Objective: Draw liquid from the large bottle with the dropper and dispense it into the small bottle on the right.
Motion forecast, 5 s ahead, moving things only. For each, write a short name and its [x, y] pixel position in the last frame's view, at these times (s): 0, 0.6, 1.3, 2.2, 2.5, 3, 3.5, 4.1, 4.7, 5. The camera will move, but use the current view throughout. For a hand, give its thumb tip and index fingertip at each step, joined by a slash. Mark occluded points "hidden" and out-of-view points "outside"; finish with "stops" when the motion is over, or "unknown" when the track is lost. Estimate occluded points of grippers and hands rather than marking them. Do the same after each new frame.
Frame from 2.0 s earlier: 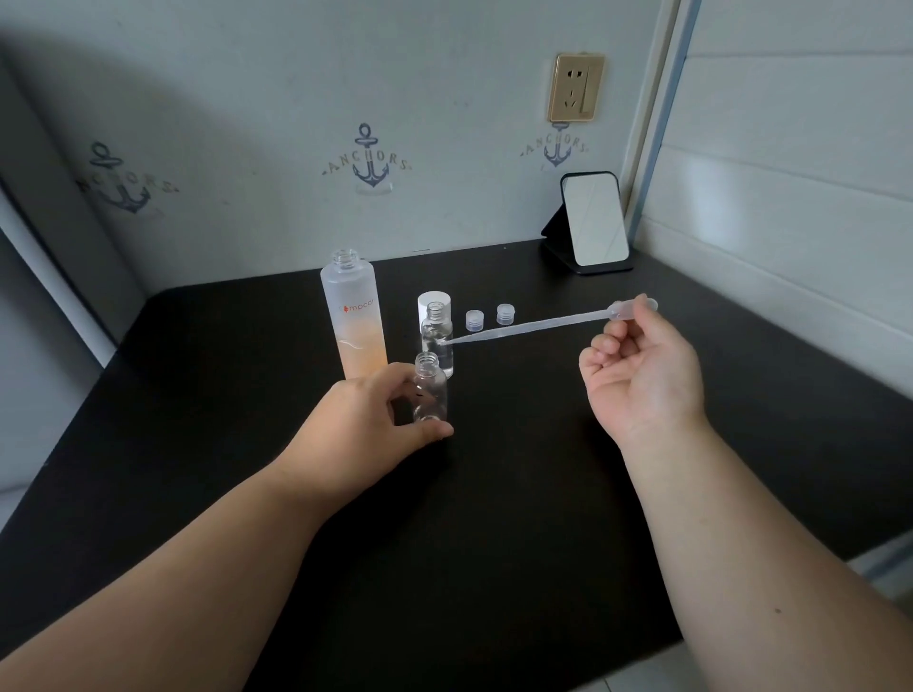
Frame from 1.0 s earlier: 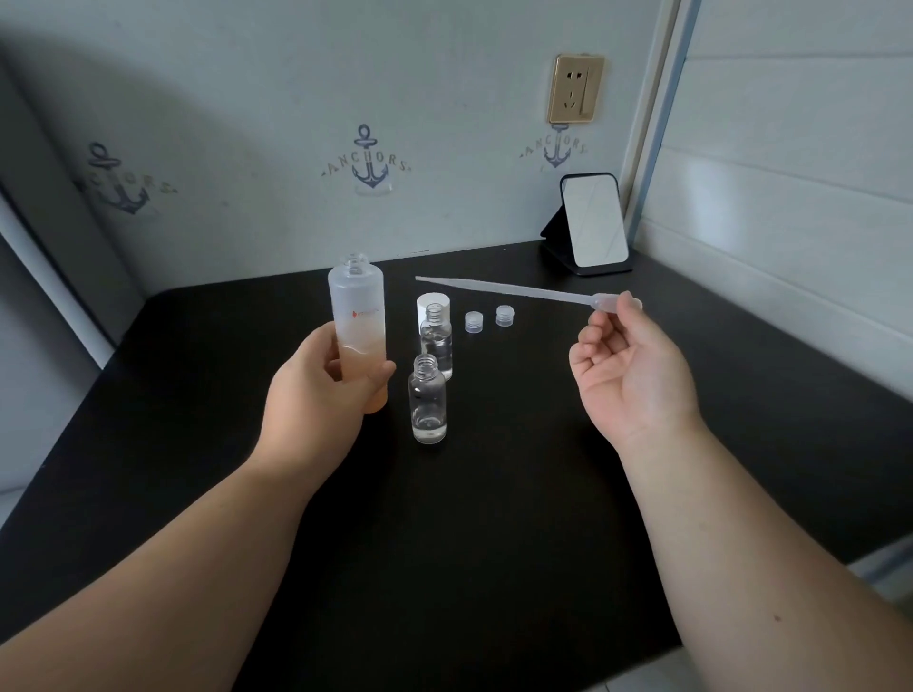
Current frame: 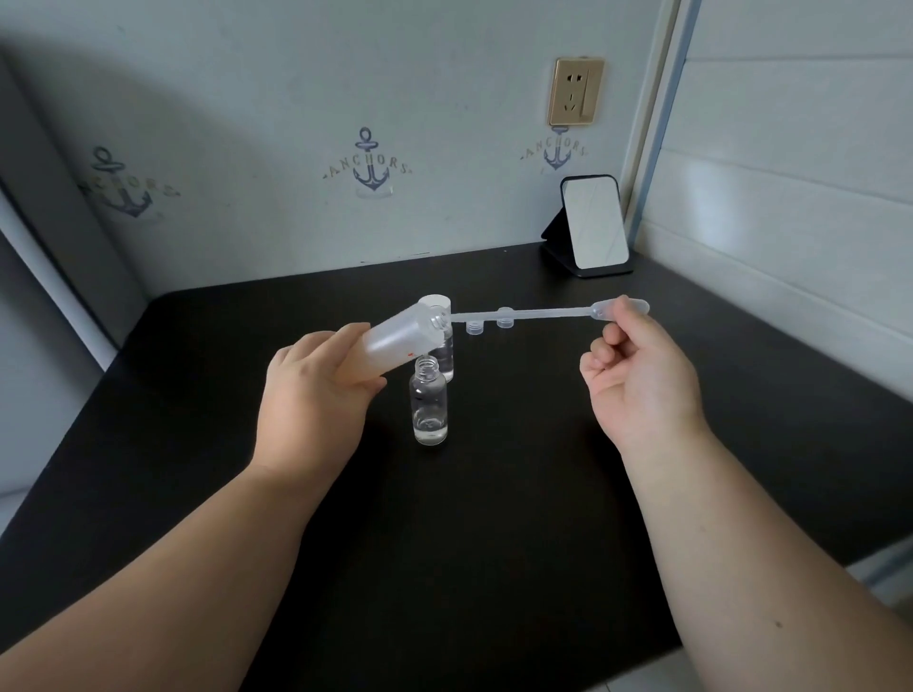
large frosted orange bottle: [379, 351] [405, 358] [401, 360] [365, 328] [359, 334] stops
plastic dropper: [539, 314] [454, 353] [488, 336] [550, 317] [542, 328] [541, 333] [540, 332] [546, 331] [555, 339] [552, 339]
left hand: [374, 380]/[367, 327] [388, 385]/[384, 332] [382, 387]/[379, 333] [375, 359]/[356, 326] [383, 358]/[353, 328] [375, 362]/[348, 327] [436, 407]/[424, 380] [442, 425]/[433, 381] [440, 436]/[441, 393] [440, 434]/[440, 392]
right hand: [607, 303]/[599, 306] [514, 331]/[504, 333] [557, 314]/[537, 317] [620, 306]/[617, 318] [616, 305]/[612, 320] [612, 304]/[604, 320] [612, 305]/[605, 319] [618, 299]/[606, 315] [620, 305]/[608, 303] [615, 307]/[609, 307]

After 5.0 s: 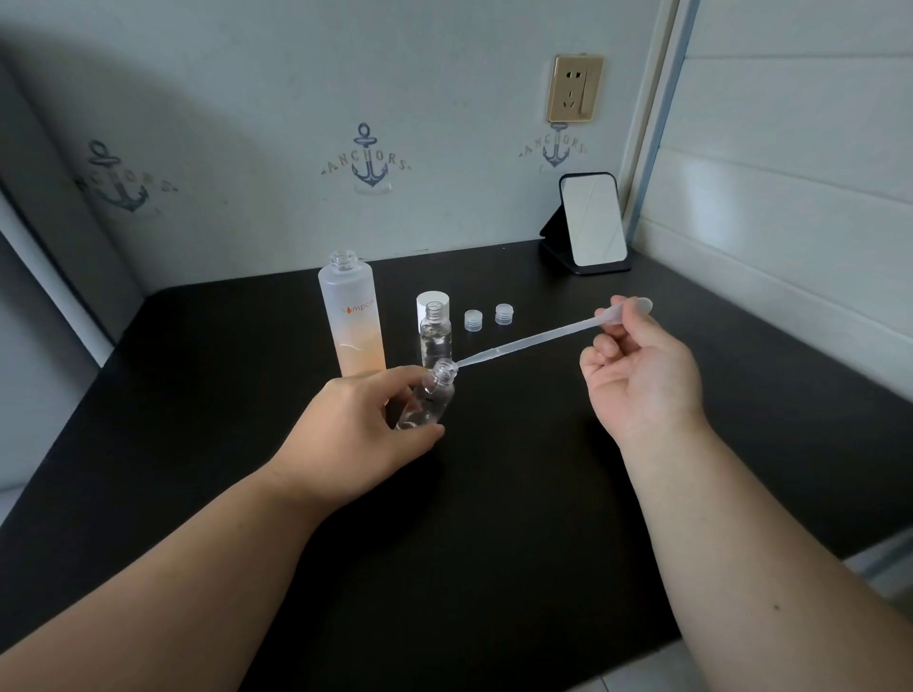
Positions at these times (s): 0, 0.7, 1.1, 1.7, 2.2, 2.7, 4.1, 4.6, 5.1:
large frosted orange bottle: [355, 330] [355, 330] [355, 330] [355, 330] [359, 329] [366, 328] [402, 359] [402, 359] [387, 352]
plastic dropper: [551, 335] [549, 332] [552, 325] [543, 319] [532, 303] [532, 287] [443, 352] [456, 346] [515, 316]
left hand: [439, 430]/[438, 388] [442, 427]/[436, 388] [452, 438]/[427, 399] [347, 357]/[319, 314] [385, 351]/[368, 321] [376, 356]/[363, 318] [394, 381]/[395, 330] [397, 381]/[394, 328] [387, 378]/[379, 323]
right hand: [614, 303]/[608, 304] [613, 302]/[608, 300] [621, 308]/[611, 301] [618, 301]/[608, 298] [606, 298]/[597, 291] [614, 288]/[614, 287] [501, 334]/[496, 328] [517, 330]/[512, 321] [581, 302]/[576, 303]

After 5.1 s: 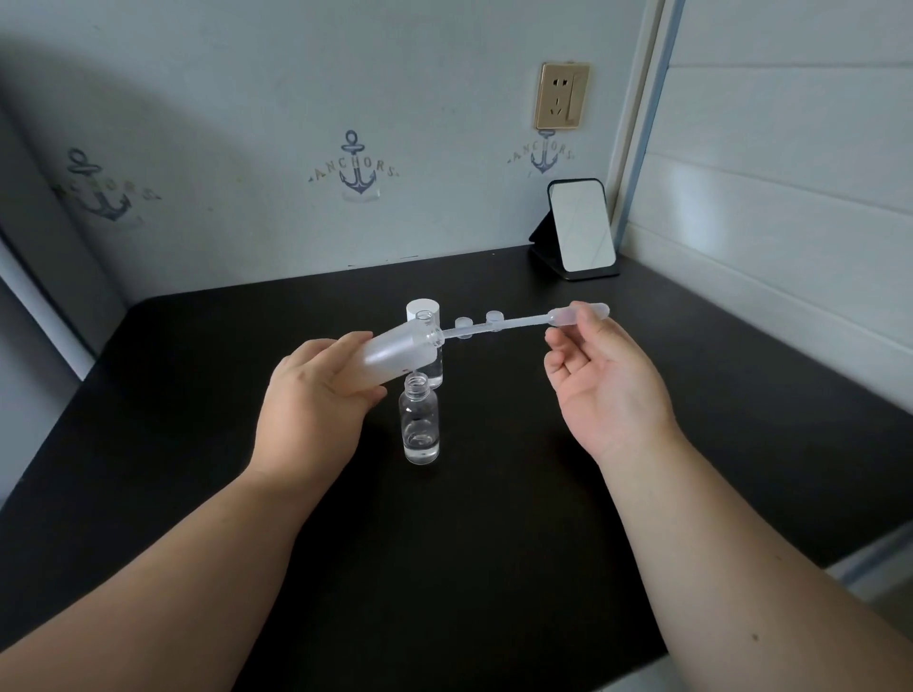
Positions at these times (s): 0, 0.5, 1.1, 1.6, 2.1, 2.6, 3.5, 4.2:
large frosted orange bottle: [377, 362] [340, 336] stops
plastic dropper: [505, 325] [534, 322] [529, 339] [529, 343] [530, 343] [539, 346] [535, 349] [529, 330]
left hand: [376, 389]/[368, 333] [367, 359]/[354, 340] [340, 345]/[311, 316] [431, 428]/[430, 393] [438, 439]/[428, 392] [429, 439]/[428, 395] [430, 440]/[433, 402] [448, 462]/[429, 401]
right hand: [571, 311]/[566, 312] [603, 315]/[606, 317] [601, 315]/[605, 319] [600, 318]/[600, 321] [599, 317]/[597, 322] [604, 312]/[607, 318] stops

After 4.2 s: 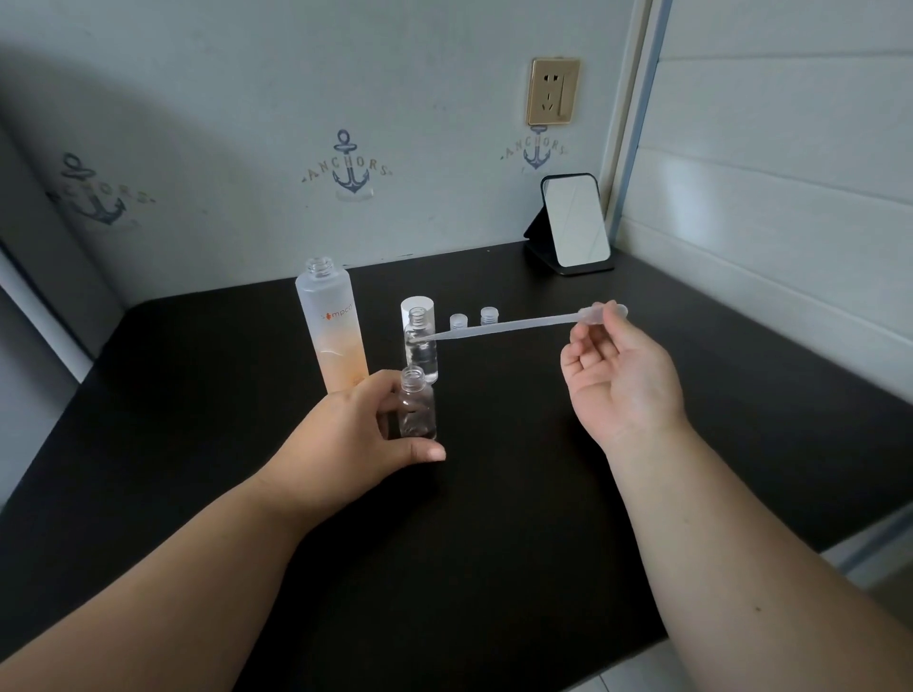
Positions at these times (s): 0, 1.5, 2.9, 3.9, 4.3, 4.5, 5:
large frosted orange bottle: [335, 337] [361, 343] [362, 352] [392, 367] [384, 363] [377, 361] [353, 336]
plastic dropper: [522, 324] [521, 304] [533, 312] [453, 351] [492, 329] [508, 318] [533, 308]
left hand: [443, 455]/[423, 396] [367, 374]/[360, 324] [362, 378]/[354, 327] [382, 391]/[380, 339] [378, 390]/[370, 333] [372, 389]/[363, 332] [365, 365]/[350, 328]
right hand: [593, 307]/[599, 308] [597, 300]/[600, 307] [605, 309]/[611, 312] [516, 327]/[513, 326] [556, 307]/[549, 310] [580, 299]/[572, 304] [611, 298]/[609, 302]

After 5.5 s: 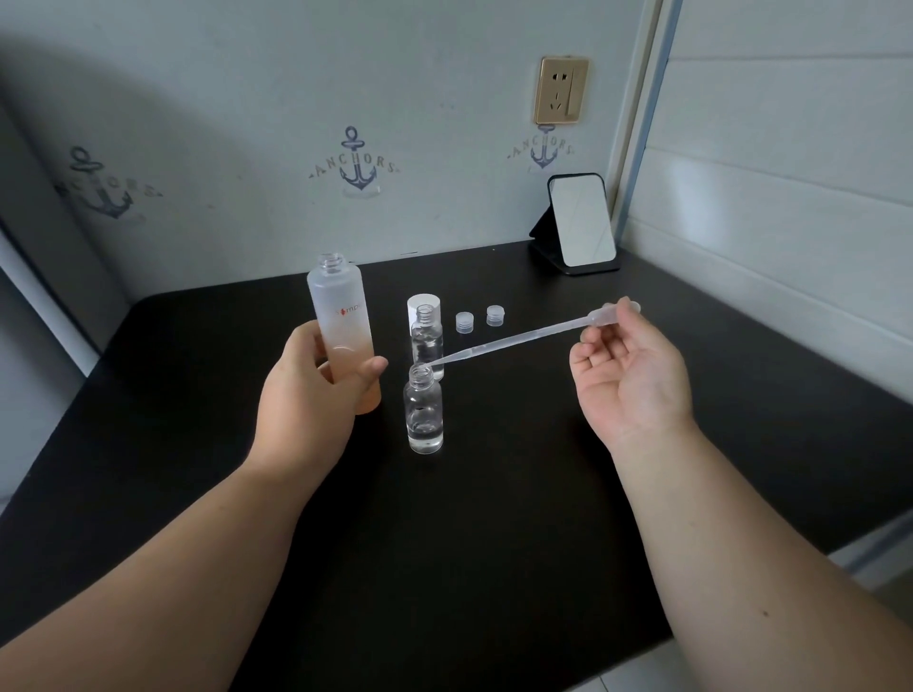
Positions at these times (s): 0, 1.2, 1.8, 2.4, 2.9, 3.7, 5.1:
large frosted orange bottle: [345, 334] [345, 332] [345, 332] [345, 332] [345, 332] [346, 335] [389, 356]
plastic dropper: [535, 334] [541, 336] [542, 338] [542, 334] [536, 323] [528, 309] [502, 328]
left hand: [377, 354]/[334, 319] [430, 434]/[429, 379] [426, 435]/[432, 383] [431, 432]/[428, 379] [452, 440]/[423, 394] [380, 362]/[343, 329] [372, 386]/[371, 330]
right hand: [607, 302]/[601, 311] [612, 302]/[608, 309] [610, 303]/[622, 307] [611, 306]/[616, 308] [612, 299]/[612, 308] [601, 303]/[597, 308] [567, 312]/[566, 312]

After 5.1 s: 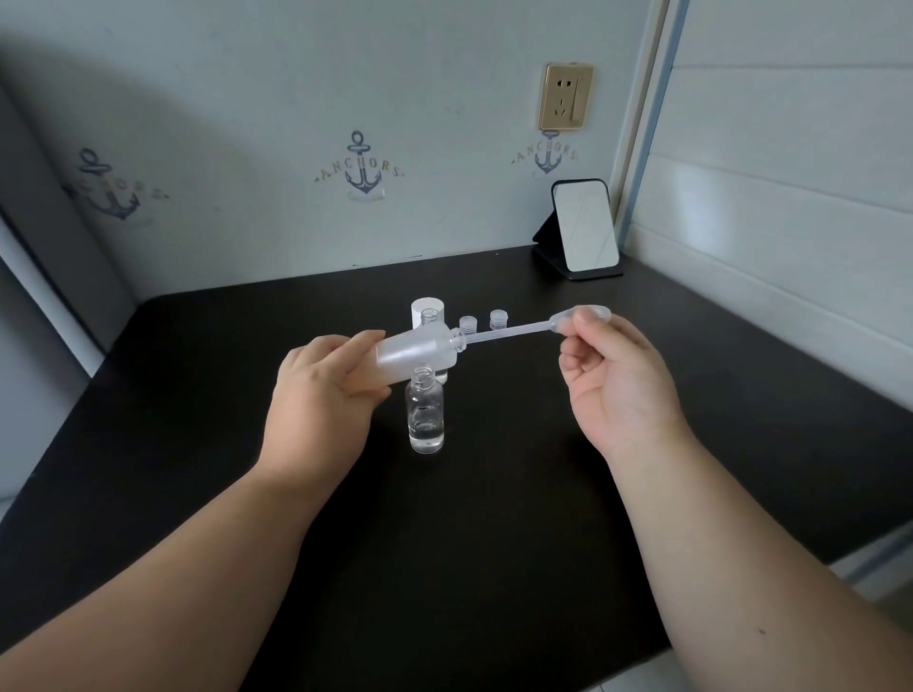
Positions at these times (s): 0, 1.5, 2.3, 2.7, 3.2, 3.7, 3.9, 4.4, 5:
large frosted orange bottle: [394, 360] [374, 341] [359, 337] stops
plastic dropper: [506, 332] [547, 311] [537, 340] [540, 338] [539, 339] [549, 341] stops
left hand: [376, 389]/[376, 334] [370, 372]/[362, 329] [391, 364]/[352, 331] [331, 366]/[335, 349] [450, 436]/[435, 401] [426, 433]/[436, 395] stops
right hand: [572, 317]/[571, 317] [625, 308]/[621, 313] [609, 312]/[604, 319] [611, 310]/[605, 318] [612, 311]/[608, 320] [619, 309]/[622, 315] stops

